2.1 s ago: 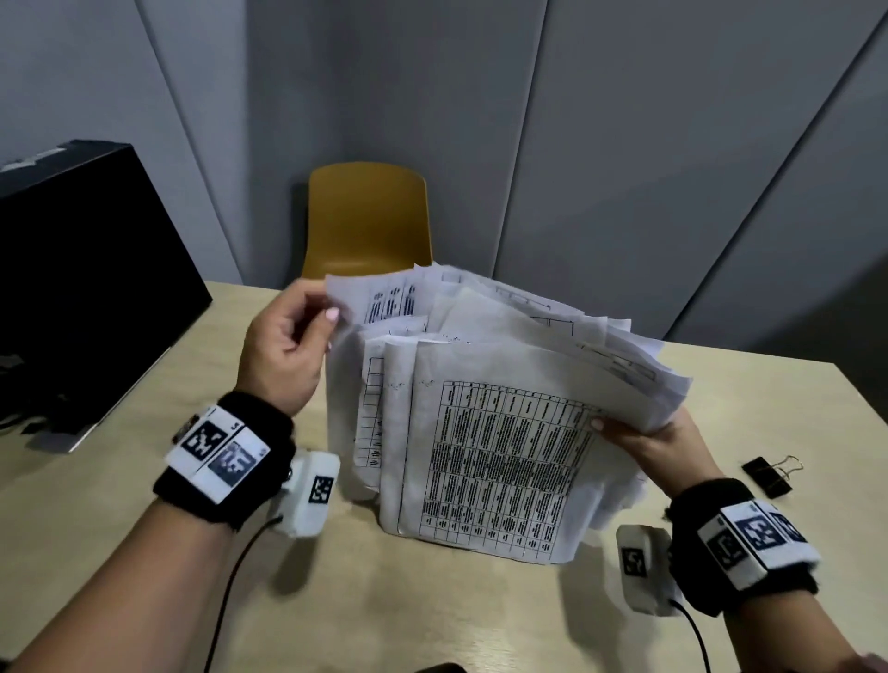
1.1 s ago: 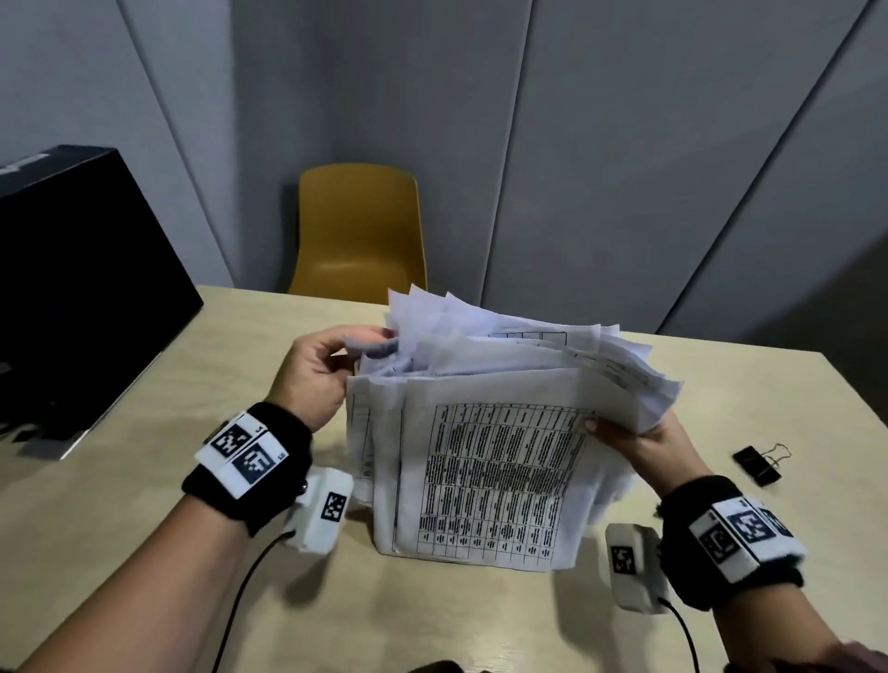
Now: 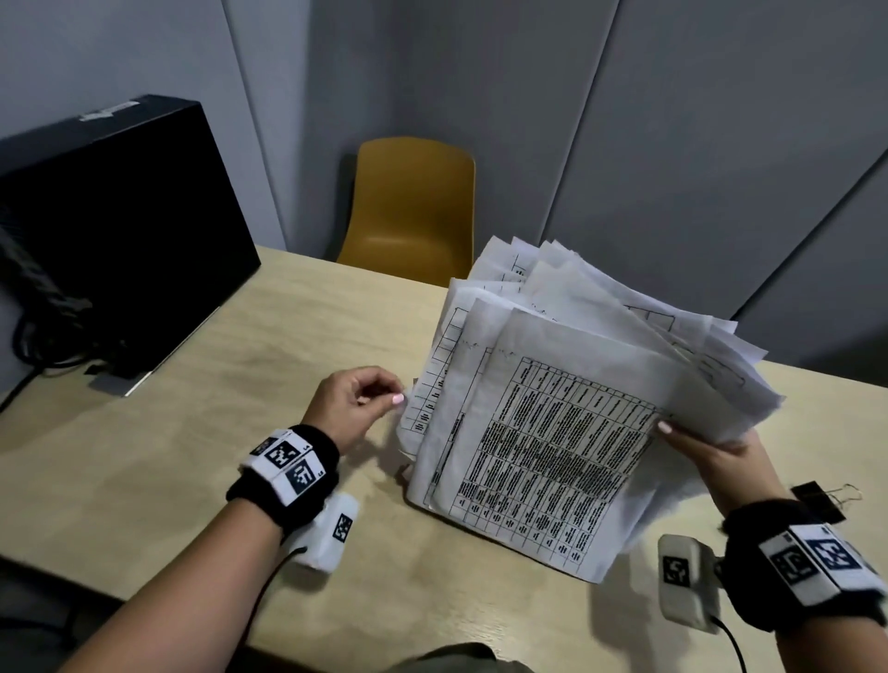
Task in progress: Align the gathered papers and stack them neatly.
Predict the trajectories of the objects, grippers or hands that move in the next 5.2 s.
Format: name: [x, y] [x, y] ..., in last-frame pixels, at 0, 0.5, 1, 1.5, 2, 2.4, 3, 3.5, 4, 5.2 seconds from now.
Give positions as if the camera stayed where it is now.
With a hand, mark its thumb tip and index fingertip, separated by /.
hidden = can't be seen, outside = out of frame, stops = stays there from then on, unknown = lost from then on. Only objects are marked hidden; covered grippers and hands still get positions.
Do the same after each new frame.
stack of printed white papers: [569, 413] [580, 407] [565, 418] [570, 416] [567, 417] [559, 421] [555, 424] [559, 421] [536, 422] [547, 389]
left hand: [400, 400]/[407, 396] [373, 354]/[380, 351] [414, 321]/[427, 309] [389, 353]/[417, 328] [392, 377]/[399, 375] [413, 336]/[422, 322] [448, 407]/[395, 282] [489, 396]/[465, 349] [460, 407]/[445, 339] [456, 371]/[466, 357]
right hand: [659, 421]/[669, 397] [668, 417]/[680, 389] [656, 426]/[660, 399] [671, 429]/[661, 403] [652, 420]/[665, 393] [648, 423]/[656, 396] [650, 427]/[668, 406] [652, 414]/[648, 414] [617, 440]/[627, 400] [671, 471]/[689, 452]

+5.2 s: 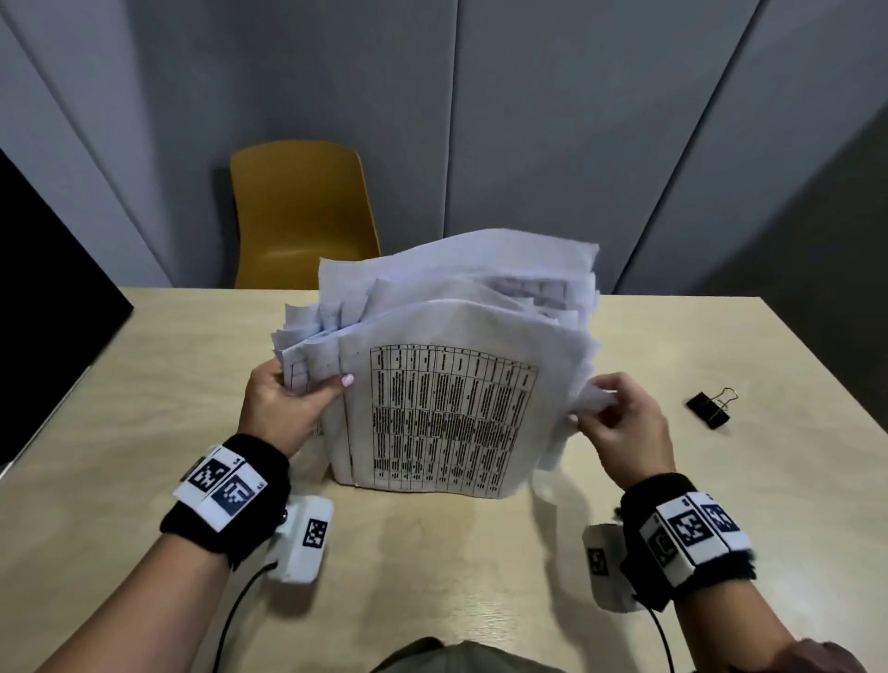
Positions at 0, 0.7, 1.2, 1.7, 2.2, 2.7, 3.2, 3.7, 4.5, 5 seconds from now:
stack of printed white papers: [444, 372] [434, 391] [438, 398] [423, 412] [419, 405] [402, 402] [404, 401] [411, 423] [411, 441] [419, 431]
left hand: [351, 376]/[352, 362] [341, 380]/[336, 358] [336, 385]/[331, 364] [339, 393]/[347, 372] [319, 389]/[316, 364] [309, 390]/[296, 377] [302, 389]/[294, 381] [315, 395]/[310, 372] [348, 401]/[342, 371] [307, 394]/[303, 366]
right hand: [574, 419]/[582, 398] [602, 376]/[580, 359] [624, 341]/[615, 338] [544, 279]/[510, 266] [568, 316]/[562, 313] [584, 394]/[579, 366] [566, 385]/[559, 391] [537, 248]/[499, 237] [417, 321]/[387, 322] [561, 362]/[648, 224]

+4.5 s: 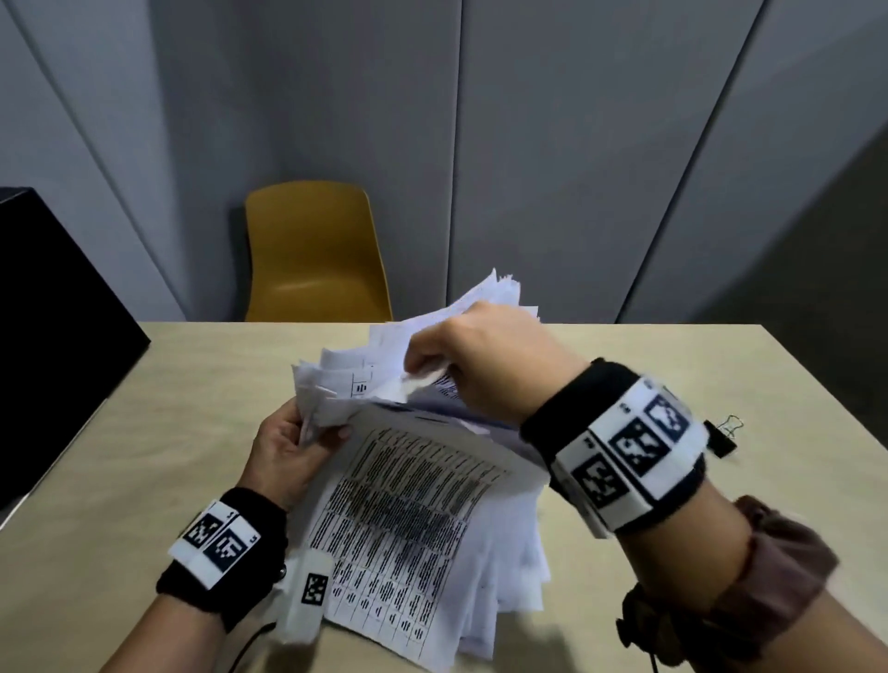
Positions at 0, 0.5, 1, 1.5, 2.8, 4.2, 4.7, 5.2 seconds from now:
stack of printed white papers: [419, 472] [426, 462] [414, 435] [437, 389] [472, 380] [470, 386] [460, 389] [467, 400]
left hand: [357, 433]/[353, 404] [318, 426]/[315, 398] [329, 434]/[337, 399] [337, 370]/[341, 357] [399, 406]/[368, 362] [343, 421]/[323, 387] [293, 354]/[304, 344] [440, 326]/[456, 300]
right hand: [425, 357]/[396, 357] [561, 394]/[639, 264] [510, 445]/[541, 371] [510, 396]/[512, 376] [529, 417]/[545, 371] [542, 379]/[543, 358] [539, 376]/[536, 357] [535, 373]/[537, 354]

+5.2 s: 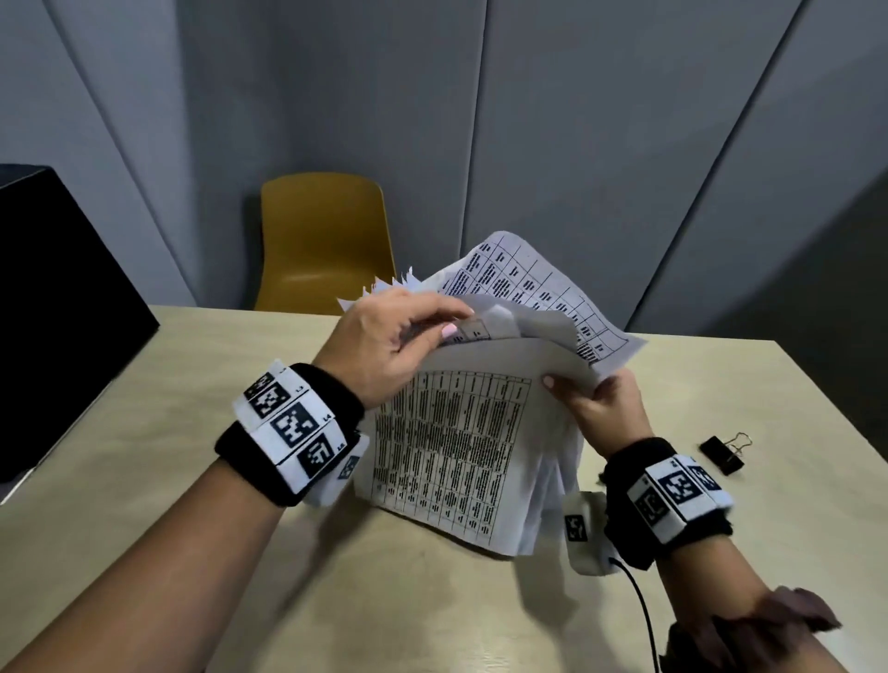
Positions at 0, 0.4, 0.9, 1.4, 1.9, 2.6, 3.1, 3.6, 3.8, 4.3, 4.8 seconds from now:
stack of printed white papers: [472, 402] [466, 396] [466, 391] [463, 386] [464, 399] [463, 407] [439, 414] [436, 424] [444, 427] [456, 419] [454, 428]
left hand: [449, 326]/[467, 300] [387, 424]/[298, 321] [386, 413]/[345, 346] [392, 409]/[361, 365] [376, 388]/[375, 359] [380, 398]/[374, 373] [385, 402]/[382, 364] [390, 393]/[384, 368] [370, 391]/[373, 362] [388, 410]/[350, 353] [394, 384]/[349, 285]
right hand: [542, 379]/[545, 360] [558, 393]/[559, 368] [558, 400]/[580, 353] [523, 413]/[544, 381] [554, 450]/[569, 403] [574, 284]/[563, 267] [469, 307]/[442, 273] [412, 347]/[396, 298] [514, 396]/[621, 285] [520, 426]/[545, 388] [528, 394]/[606, 313]

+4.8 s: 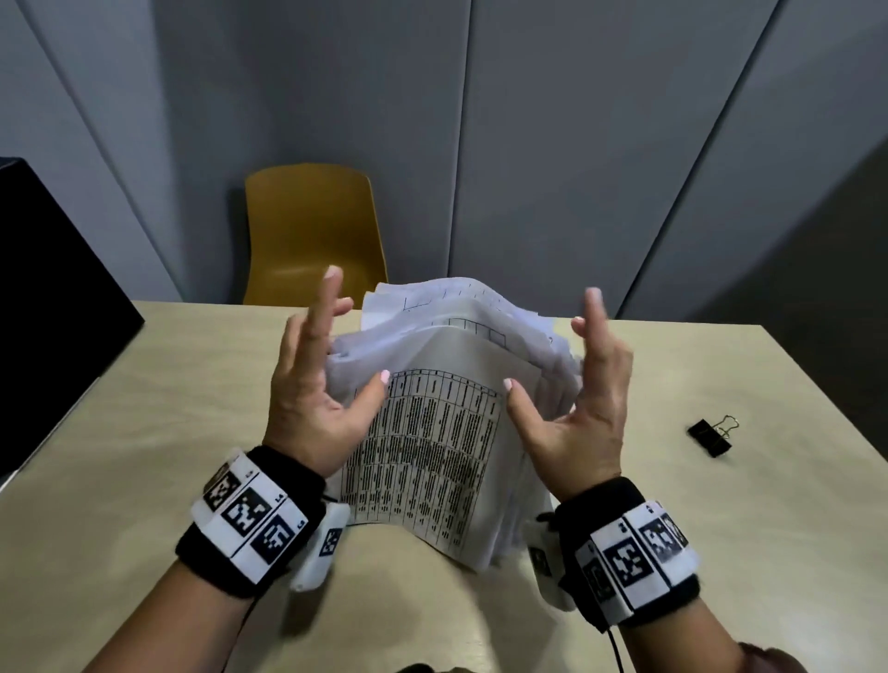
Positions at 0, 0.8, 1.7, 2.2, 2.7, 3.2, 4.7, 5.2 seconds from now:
stack of printed white papers: [444, 416] [427, 441] [435, 441] [432, 442] [445, 444] [447, 435] [431, 433] [433, 440]
left hand: [383, 374]/[333, 274] [343, 402]/[338, 338] [366, 422]/[331, 366] [344, 392]/[342, 342] [307, 420]/[319, 402] [310, 375]/[317, 363] [343, 390]/[342, 333] [357, 403]/[295, 323]
right hand: [517, 381]/[593, 298] [518, 423]/[529, 349] [509, 424]/[531, 370] [526, 401]/[546, 343] [530, 416]/[538, 396] [543, 415]/[537, 379] [517, 398]/[540, 327] [516, 408]/[581, 330]

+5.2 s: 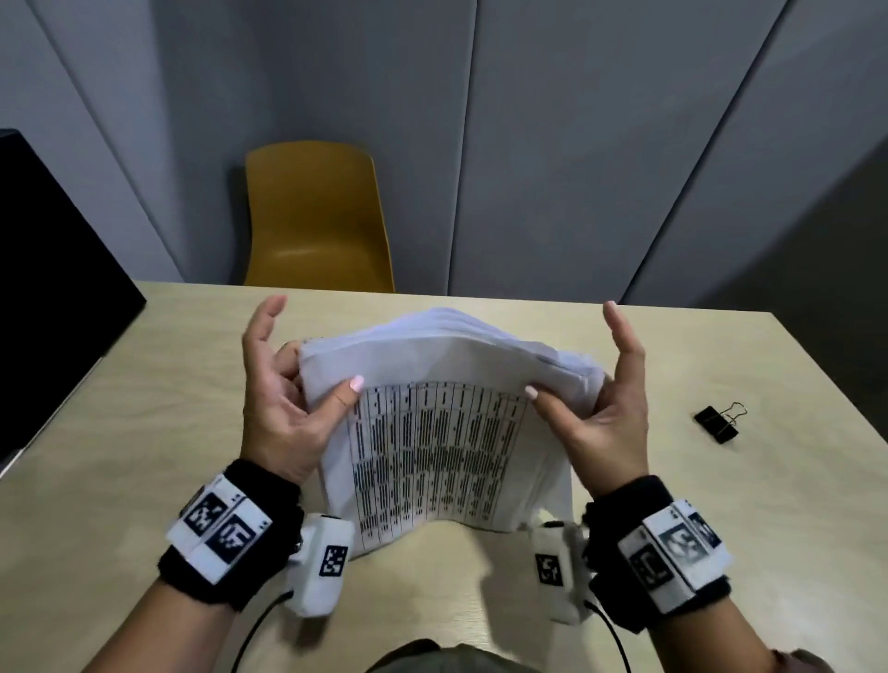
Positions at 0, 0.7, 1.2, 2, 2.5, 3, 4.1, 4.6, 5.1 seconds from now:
stack of printed white papers: [444, 423] [441, 418] [445, 413] [459, 387] [458, 416] [456, 435] [450, 397] [453, 384] [457, 428]
left hand: [367, 385]/[304, 303] [330, 326]/[302, 308] [327, 281]/[335, 348] [376, 358]/[371, 329] [369, 365]/[374, 309] [394, 399]/[386, 368] [380, 363]/[380, 360] [359, 349]/[373, 339] [395, 406]/[386, 364]
right hand: [528, 392]/[598, 313] [574, 326]/[568, 317] [549, 300]/[552, 324] [531, 356]/[560, 329] [541, 376]/[549, 321] [534, 384]/[551, 351] [539, 385]/[611, 316] [514, 433]/[596, 351] [520, 430]/[531, 397]

